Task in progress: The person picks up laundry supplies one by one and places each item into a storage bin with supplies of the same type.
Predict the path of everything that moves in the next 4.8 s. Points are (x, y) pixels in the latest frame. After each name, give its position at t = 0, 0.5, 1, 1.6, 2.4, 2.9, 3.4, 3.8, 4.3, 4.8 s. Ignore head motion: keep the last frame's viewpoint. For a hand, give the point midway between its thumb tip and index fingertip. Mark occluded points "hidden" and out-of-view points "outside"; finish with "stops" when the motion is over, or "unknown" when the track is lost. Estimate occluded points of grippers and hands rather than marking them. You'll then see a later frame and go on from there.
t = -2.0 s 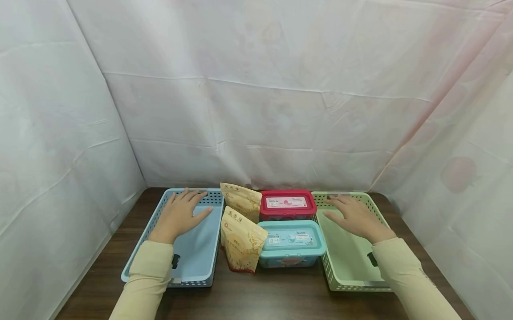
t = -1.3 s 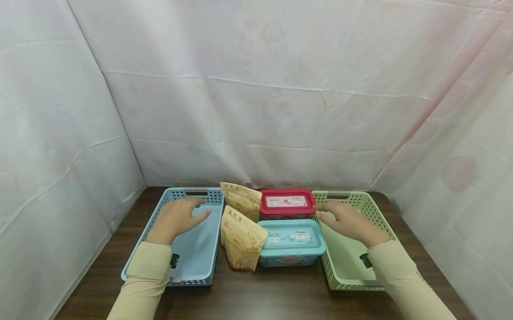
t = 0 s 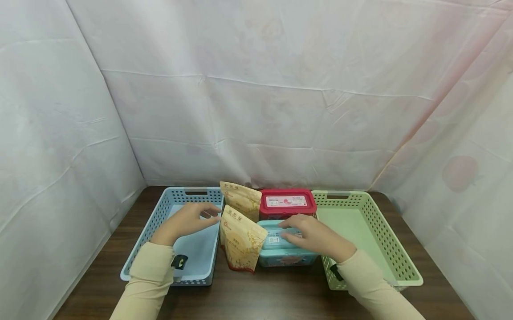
yellow soap pouch: (242, 239) (242, 239) (242, 239) (242, 239) (240, 236) (241, 232) (241, 225) (240, 221) (237, 218) (235, 215)
left hand: (217, 217) (222, 221) (224, 225) (224, 225) (224, 221) (225, 216) (225, 205) (222, 202) (216, 201) (210, 199)
right hand: (278, 235) (267, 241) (261, 252) (258, 256) (255, 254) (254, 248) (254, 240) (254, 236) (254, 230) (257, 219)

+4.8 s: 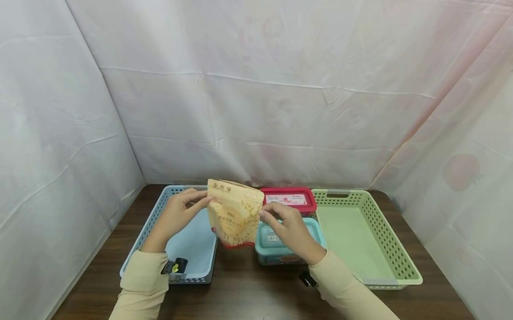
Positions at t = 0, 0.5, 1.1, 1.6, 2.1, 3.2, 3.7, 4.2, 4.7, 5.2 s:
yellow soap pouch: (235, 213) (233, 211) (231, 211) (224, 209) (212, 207) (189, 204) (188, 198) (190, 199) stops
left hand: (209, 198) (205, 197) (201, 199) (191, 196) (179, 196) (153, 193) (155, 188) (160, 190) (162, 190) (165, 192)
right hand: (257, 218) (258, 209) (257, 204) (248, 201) (237, 199) (211, 195) stops

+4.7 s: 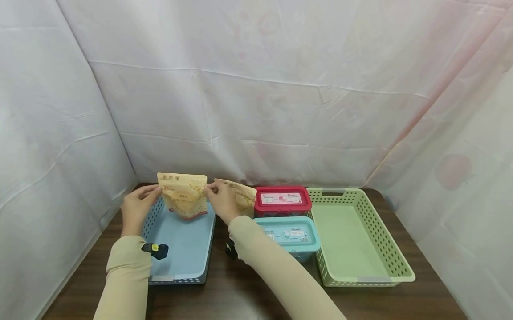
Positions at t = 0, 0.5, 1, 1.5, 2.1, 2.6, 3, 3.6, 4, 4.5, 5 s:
left hand: (154, 188) (157, 190) (158, 189) (159, 189) (160, 187) (161, 186) (171, 186) (186, 187) (197, 188) (209, 189) (214, 189)
right hand: (202, 191) (203, 193) (202, 192) (201, 192) (202, 190) (205, 188) (205, 188) (213, 192) (226, 197) (242, 202) (253, 206)

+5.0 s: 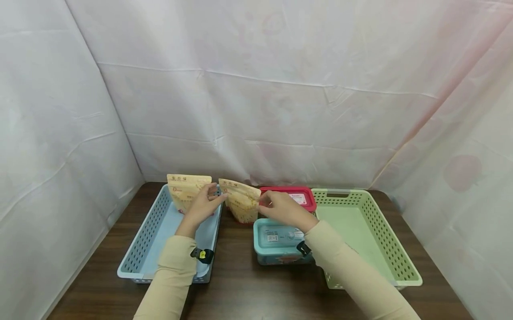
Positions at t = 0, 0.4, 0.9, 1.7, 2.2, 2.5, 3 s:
left hand: (218, 189) (221, 188) (223, 189) (223, 189) (221, 186) (219, 181) (218, 178)

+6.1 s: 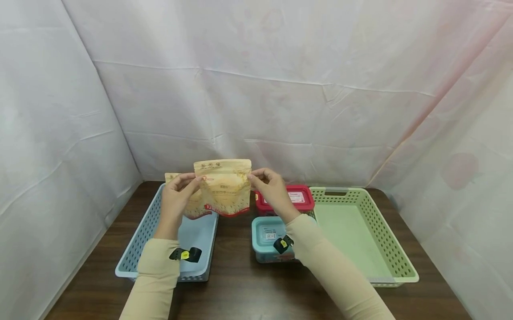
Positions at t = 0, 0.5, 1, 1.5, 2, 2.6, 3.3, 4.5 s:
yellow soap pouch: (224, 188) (211, 191) (193, 193) (183, 199) (180, 205) (180, 210) (181, 214) (181, 216)
left hand: (196, 177) (181, 181) (163, 184) (150, 189) (149, 196) (148, 203) (150, 207) (150, 208)
right hand: (247, 177) (232, 180) (214, 185) (204, 191) (200, 197) (198, 202) (200, 206) (197, 208)

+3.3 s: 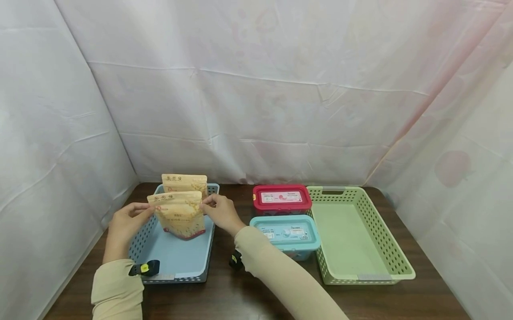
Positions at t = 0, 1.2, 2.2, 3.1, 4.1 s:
left hand: (147, 208) (147, 209) (144, 198) (151, 195) (198, 204)
right hand: (197, 207) (195, 208) (198, 196) (210, 198) (240, 209)

